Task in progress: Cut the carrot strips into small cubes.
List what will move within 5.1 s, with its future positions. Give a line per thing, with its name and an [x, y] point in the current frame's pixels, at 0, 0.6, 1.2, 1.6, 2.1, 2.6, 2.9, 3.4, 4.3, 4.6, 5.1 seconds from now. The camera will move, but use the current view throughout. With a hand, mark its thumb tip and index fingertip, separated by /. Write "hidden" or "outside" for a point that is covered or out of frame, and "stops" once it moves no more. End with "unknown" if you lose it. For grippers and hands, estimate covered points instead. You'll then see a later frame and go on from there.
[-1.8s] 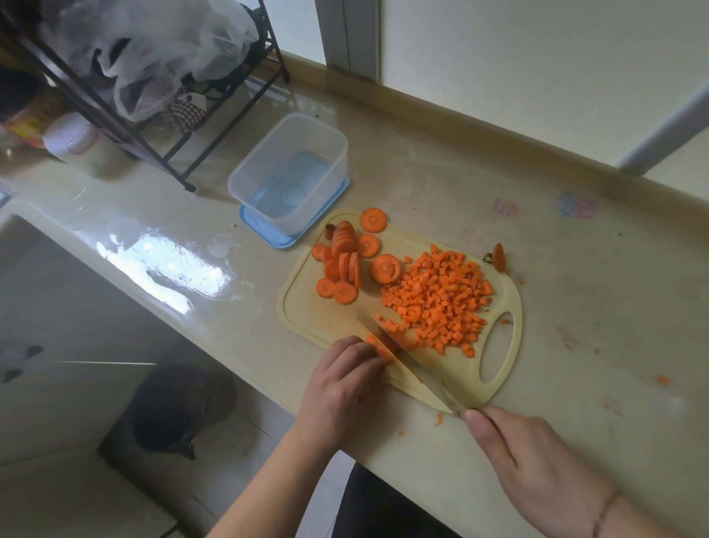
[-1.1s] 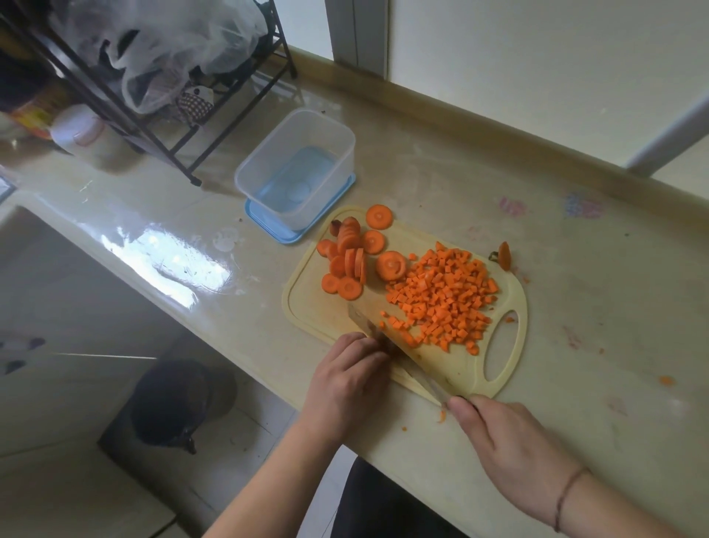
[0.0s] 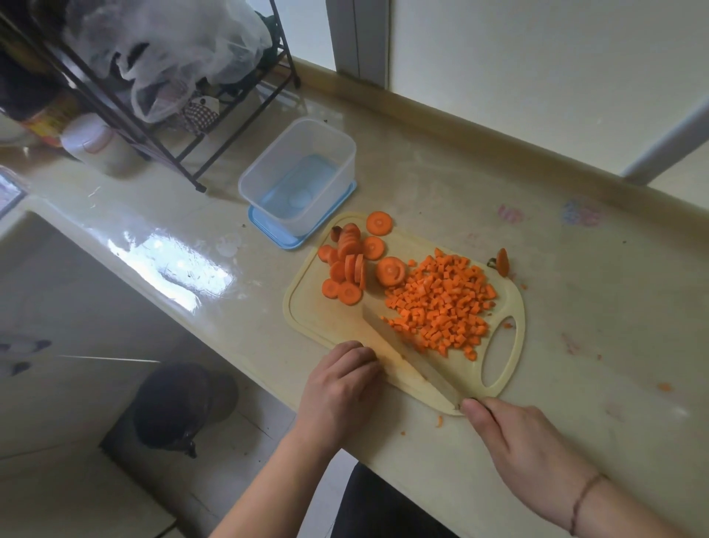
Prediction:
cleaver with black handle: [419, 364] [508, 386] [493, 387] [452, 358] [447, 377] [438, 376] [436, 375] [457, 386] [435, 339] [432, 360] [426, 358]
stack of carrot rounds: [390, 272] [390, 272] [390, 272] [393, 270] [397, 269] [395, 268] [399, 268] [395, 265] [393, 357] [396, 349] [396, 347]
left hand: [379, 365]/[376, 363] [394, 328]/[403, 317] [433, 326]/[424, 321] [414, 287]/[421, 277] [382, 269]/[391, 270] [388, 266]/[402, 261] [389, 263]/[411, 258] [407, 272]/[408, 242] [413, 369]/[388, 338] [391, 368]/[396, 351] [396, 363]/[398, 350]
right hand: [481, 405]/[482, 433] [568, 439]/[548, 445] [563, 460]/[525, 404] [478, 386]/[499, 417] [475, 428]/[497, 444] [464, 430]/[488, 451] [466, 470]/[486, 424] [489, 440]/[508, 472] [490, 362]/[506, 398] [499, 402]/[499, 409] [499, 400]/[486, 418]

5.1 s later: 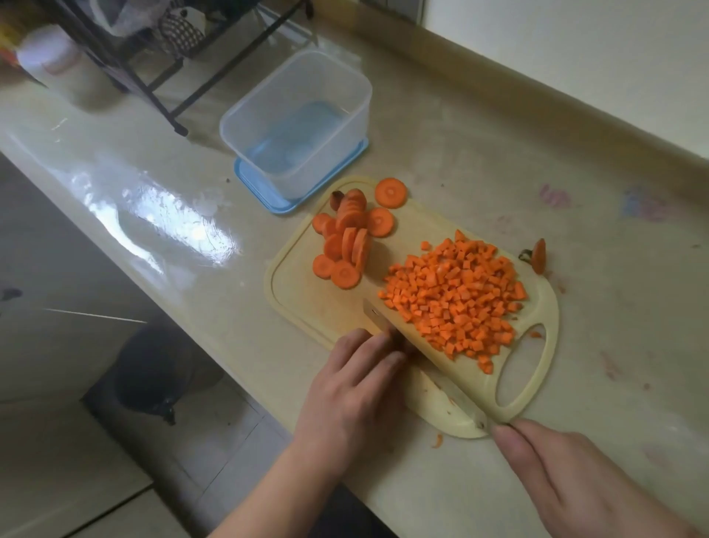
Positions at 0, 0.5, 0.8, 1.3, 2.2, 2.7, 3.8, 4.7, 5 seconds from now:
cleaver with black handle: [432, 368] [437, 383] [437, 392] [432, 391] [427, 386] [409, 370] [419, 380] [414, 386] [425, 421]
stack of carrot rounds: [394, 346] [395, 355] [395, 348] [393, 350] [395, 346] [394, 344] [392, 350] [396, 352] [404, 368]
left hand: [393, 366]/[397, 349] [388, 364]/[389, 356] [383, 369]/[388, 355] [388, 367]/[386, 358] [374, 373]/[382, 358] [373, 376]/[385, 360] [376, 371]/[378, 362] [371, 372]/[377, 369] [265, 320]/[283, 311]
right hand: [530, 448]/[498, 451] [547, 473]/[494, 441] [563, 497]/[488, 460] [540, 469]/[493, 449] [527, 457]/[503, 471] [486, 431]/[494, 465] [504, 453]/[511, 482] [503, 467]/[497, 482] [526, 509]/[524, 483]

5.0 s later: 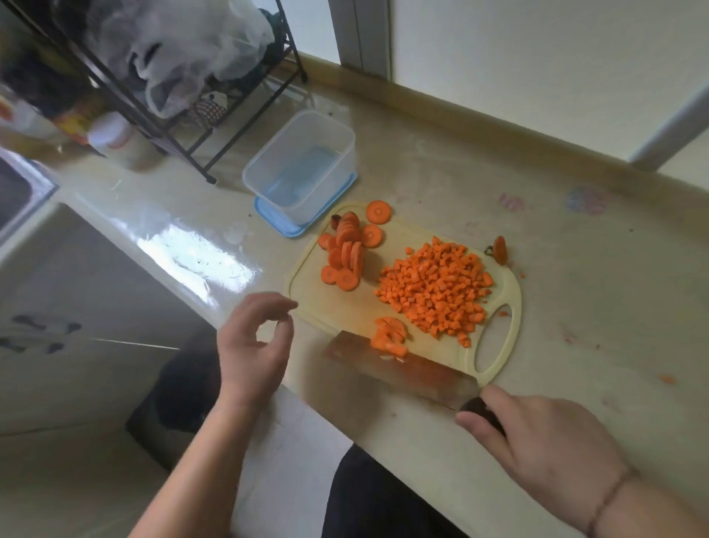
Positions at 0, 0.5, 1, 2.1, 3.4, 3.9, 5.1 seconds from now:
cleaver with black handle: [408, 374] [411, 401] [443, 417] [499, 361] [515, 382] [514, 395] [514, 367]
left hand: [287, 313]/[299, 305] [389, 356]/[383, 352] [382, 325]/[380, 330] [388, 342]/[396, 341] [367, 324]/[387, 318] [373, 327]/[383, 323] [381, 352]/[396, 330]
right hand: [473, 416]/[488, 417] [458, 430]/[502, 447] [501, 460]/[541, 482] [558, 426]/[576, 456] [577, 470]/[584, 496] [569, 490]/[577, 533] [557, 444]/[575, 483]

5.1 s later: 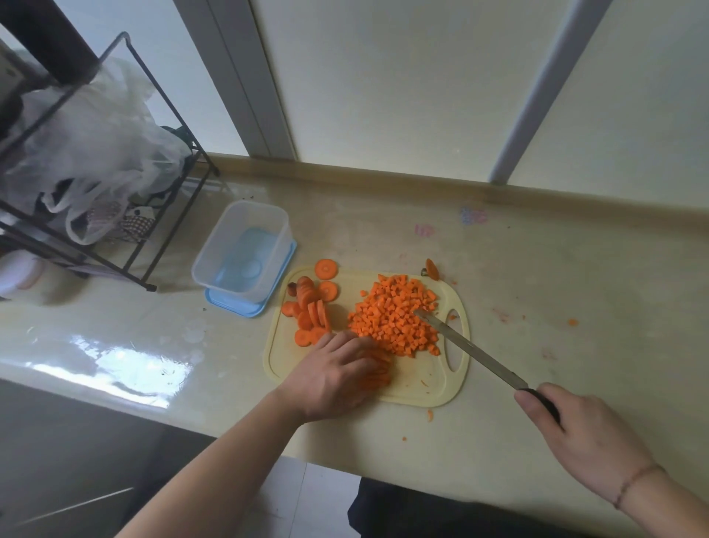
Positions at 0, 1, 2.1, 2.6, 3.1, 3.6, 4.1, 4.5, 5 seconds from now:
cleaver with black handle: [479, 355] [466, 358] [459, 362] [431, 377] [412, 364] [412, 360] [413, 365] [405, 362] [404, 366]
left hand: [374, 387]/[378, 363] [375, 390]/[379, 349] [377, 388]/[383, 353] [375, 380]/[368, 360] [381, 378]/[363, 364] [394, 376]/[365, 364] [382, 388]/[378, 373] [386, 379]/[382, 371] [382, 387]/[377, 372]
right hand: [529, 398]/[551, 423] [514, 395]/[540, 424] [506, 402]/[536, 426] [481, 409]/[500, 423] [454, 370]/[493, 386] [463, 367]/[482, 377] [476, 368]/[474, 385] [456, 367]/[464, 390] [459, 370]/[464, 387]

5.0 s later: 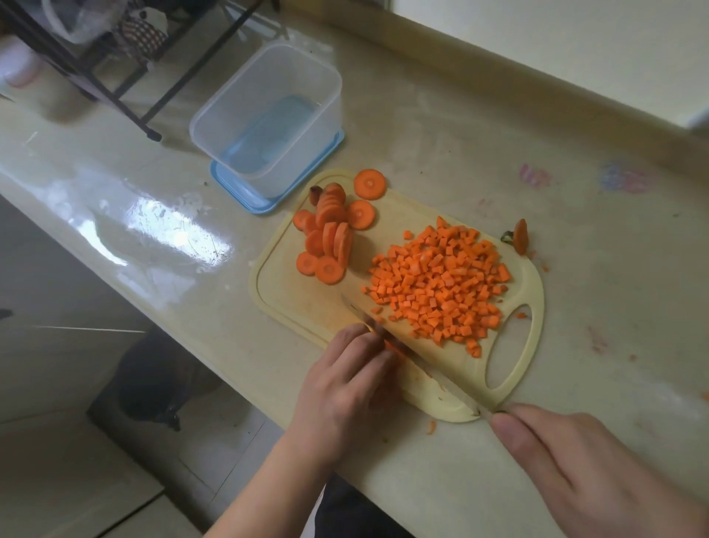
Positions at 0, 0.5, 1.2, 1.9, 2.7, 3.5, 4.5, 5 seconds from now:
cleaver with black handle: [423, 365] [406, 346] [425, 382] [417, 385] [423, 344] [438, 379] [408, 381] [425, 341]
left hand: [384, 363]/[385, 344] [389, 361]/[386, 345] [385, 364]/[384, 352] [379, 369]/[379, 355] [379, 366]/[378, 356] [384, 364]/[388, 346] [357, 362]/[356, 360] [359, 363]/[360, 358]
right hand: [516, 426]/[502, 431] [480, 399]/[489, 432] [528, 461]/[508, 466] [523, 471]/[511, 472] [498, 398]/[525, 440] [539, 454]/[529, 455] [505, 451]/[480, 452] [507, 385]/[525, 427]

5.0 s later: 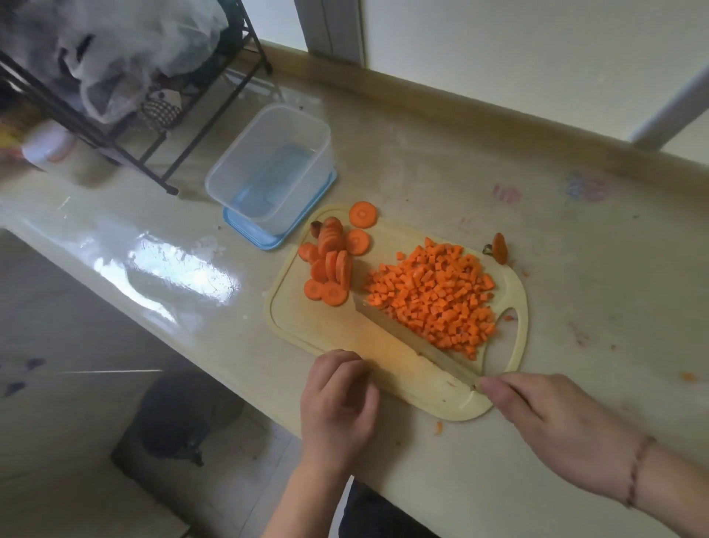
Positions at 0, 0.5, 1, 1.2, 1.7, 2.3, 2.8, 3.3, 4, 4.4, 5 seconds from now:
cleaver with black handle: [422, 347] [443, 343] [425, 345] [423, 352] [436, 361] [465, 367] [459, 391] [442, 374] [416, 369] [401, 358] [406, 370]
thick carrot slices: [345, 268] [345, 268] [352, 269] [355, 269] [370, 259] [360, 244] [364, 338] [390, 343] [385, 349] [382, 349] [378, 344]
left hand: [367, 374]/[368, 370] [395, 319]/[389, 318] [366, 271]/[375, 257] [339, 285]/[346, 271] [350, 241]/[359, 242] [334, 236]/[356, 219] [351, 354]/[365, 331] [389, 367]/[387, 344] [381, 365]/[382, 350] stops
right hand: [492, 376]/[518, 416] [478, 379]/[518, 412] [489, 476]/[491, 385] [496, 501]/[500, 404] [490, 476]/[515, 446] [534, 468]/[553, 466] [521, 475]/[550, 488] [498, 424]/[527, 449] [501, 421]/[479, 421] [461, 392]/[472, 424] [480, 415]/[476, 433]

